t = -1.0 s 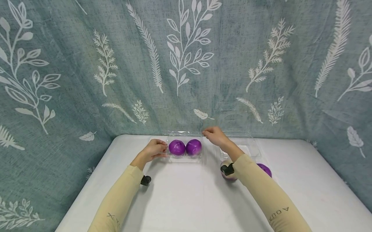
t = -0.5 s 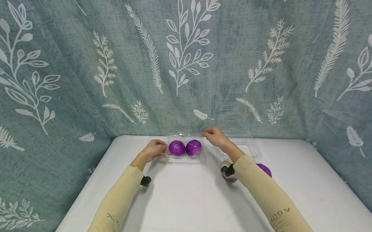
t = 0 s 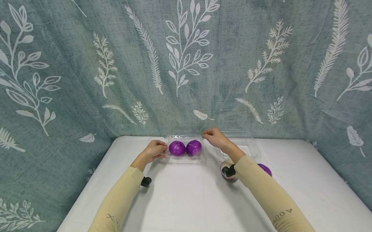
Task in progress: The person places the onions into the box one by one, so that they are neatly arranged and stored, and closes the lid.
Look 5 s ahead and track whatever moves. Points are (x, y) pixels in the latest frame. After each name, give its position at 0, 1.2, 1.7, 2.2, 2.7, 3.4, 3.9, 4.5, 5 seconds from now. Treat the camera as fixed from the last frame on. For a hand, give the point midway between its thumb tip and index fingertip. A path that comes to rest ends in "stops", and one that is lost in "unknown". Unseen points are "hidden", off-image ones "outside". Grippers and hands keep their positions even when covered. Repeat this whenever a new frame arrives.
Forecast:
clear plastic box lid: (185, 137) (184, 141) (184, 142) (185, 142) stops
right hand: (206, 134) (206, 138) (206, 139) (206, 140) (206, 142) (206, 144) (206, 145) (206, 146) (206, 151)

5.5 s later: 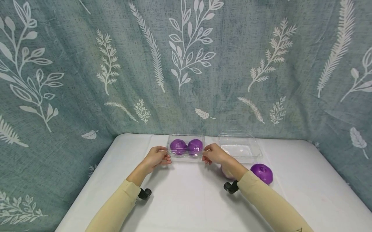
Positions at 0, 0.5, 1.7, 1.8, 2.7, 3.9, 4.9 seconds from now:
left hand: (173, 149) (173, 149) (173, 149) (173, 149) (170, 146) (203, 143) (221, 144)
right hand: (207, 150) (207, 150) (207, 150) (207, 150) (215, 152) (252, 158) (266, 171)

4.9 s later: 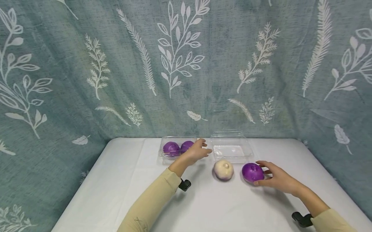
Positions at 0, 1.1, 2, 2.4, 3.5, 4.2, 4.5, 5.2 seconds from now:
purple onion: (253, 173) (252, 172) (253, 171) (253, 169) (248, 159) (243, 155) (240, 154) (235, 150)
right hand: (257, 169) (253, 169) (254, 169) (254, 166) (250, 157) (245, 153) (242, 152) (237, 148)

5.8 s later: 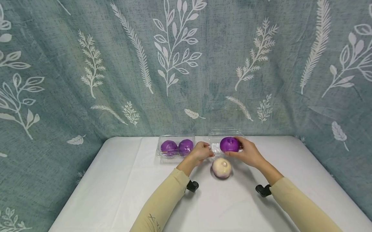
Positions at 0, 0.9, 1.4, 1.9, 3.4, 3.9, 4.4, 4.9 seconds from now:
purple onion: (230, 146) (228, 145) (225, 145) (221, 145) stops
right hand: (232, 144) (230, 143) (226, 143) (223, 144) (228, 142) (232, 143) (232, 144) (233, 146)

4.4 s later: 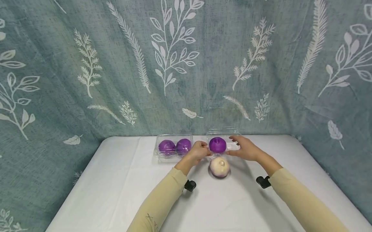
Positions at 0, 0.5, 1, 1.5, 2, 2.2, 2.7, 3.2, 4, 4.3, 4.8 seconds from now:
right hand: (230, 144) (231, 146) (232, 148) (234, 151) (235, 154) (235, 155) (233, 159) (231, 161) (224, 162) stops

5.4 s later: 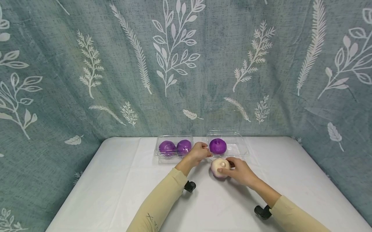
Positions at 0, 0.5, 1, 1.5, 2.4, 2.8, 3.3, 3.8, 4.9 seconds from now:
white onion with purple base: (220, 168) (224, 167) (229, 165) (232, 161) (236, 153) (237, 150) (236, 147) stops
right hand: (224, 164) (227, 162) (232, 160) (234, 157) (239, 149) (239, 147) (238, 144) stops

